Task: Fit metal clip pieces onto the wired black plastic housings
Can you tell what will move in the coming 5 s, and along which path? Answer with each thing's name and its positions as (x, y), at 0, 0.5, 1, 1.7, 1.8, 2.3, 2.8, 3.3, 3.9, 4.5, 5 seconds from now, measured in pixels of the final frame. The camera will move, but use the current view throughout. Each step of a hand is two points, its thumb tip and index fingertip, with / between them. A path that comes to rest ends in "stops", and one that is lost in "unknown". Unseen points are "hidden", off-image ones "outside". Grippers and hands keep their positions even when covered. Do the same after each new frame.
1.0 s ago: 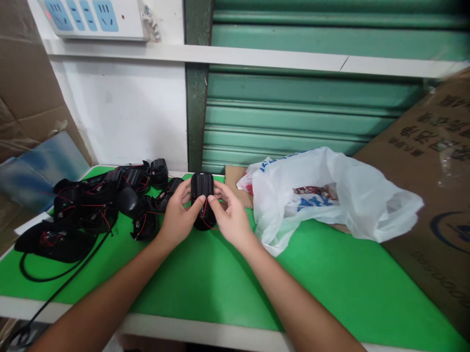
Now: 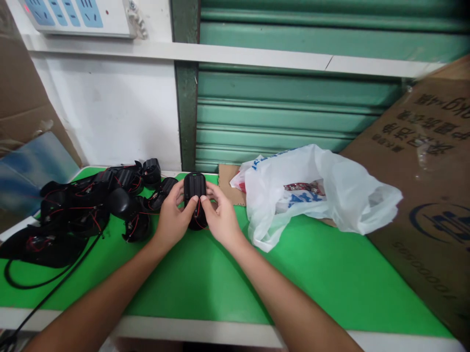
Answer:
left hand: (199, 195)/(193, 179) (199, 196)/(194, 179) (199, 197)/(194, 179) (199, 197)/(193, 179) (199, 197)/(193, 181) (199, 197)/(191, 181) (200, 198)/(192, 182) (199, 197)/(192, 181) (199, 202)/(196, 183) (193, 197)/(199, 184) (194, 200)/(202, 188)

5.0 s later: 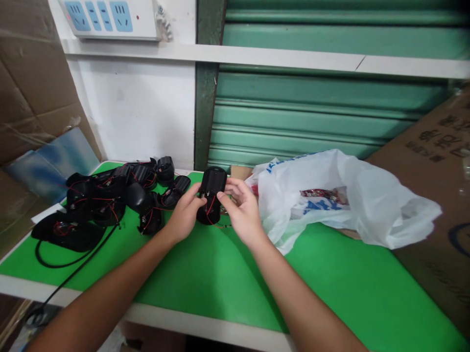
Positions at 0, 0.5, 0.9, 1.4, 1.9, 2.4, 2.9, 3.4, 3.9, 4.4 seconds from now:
black plastic housing with red wires: (211, 196) (212, 196) (211, 197) (212, 197) (211, 197) (213, 197) (210, 192) (180, 180) (191, 192) (191, 206)
left hand: (206, 198)/(215, 187) (211, 198)/(214, 191) (216, 199)/(214, 190) (215, 200)/(214, 189) (214, 196)/(215, 190) (213, 195)/(216, 191) (204, 187)/(207, 185) (178, 171)/(184, 174) (191, 192)/(193, 186) (188, 181)/(192, 175)
right hand: (217, 193)/(221, 184) (217, 193)/(222, 181) (216, 194)/(221, 183) (217, 194)/(221, 183) (216, 194)/(221, 183) (218, 193)/(223, 182) (220, 189)/(221, 182) (210, 214)/(204, 214) (212, 219)/(214, 225) (214, 208)/(212, 214)

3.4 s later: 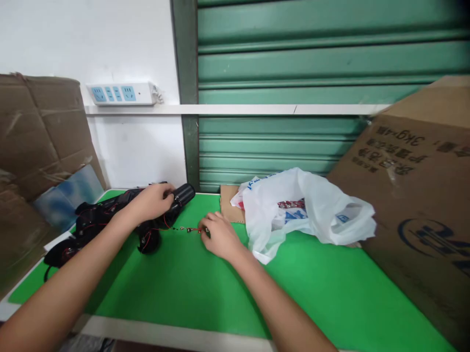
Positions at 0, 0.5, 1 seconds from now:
black plastic housing with red wires: (176, 202) (187, 212) (186, 224)
left hand: (174, 195)/(180, 197) (186, 213)/(188, 207) (182, 203)/(186, 197)
right hand: (204, 232)/(200, 232) (206, 237)/(208, 242) (207, 226)/(207, 232)

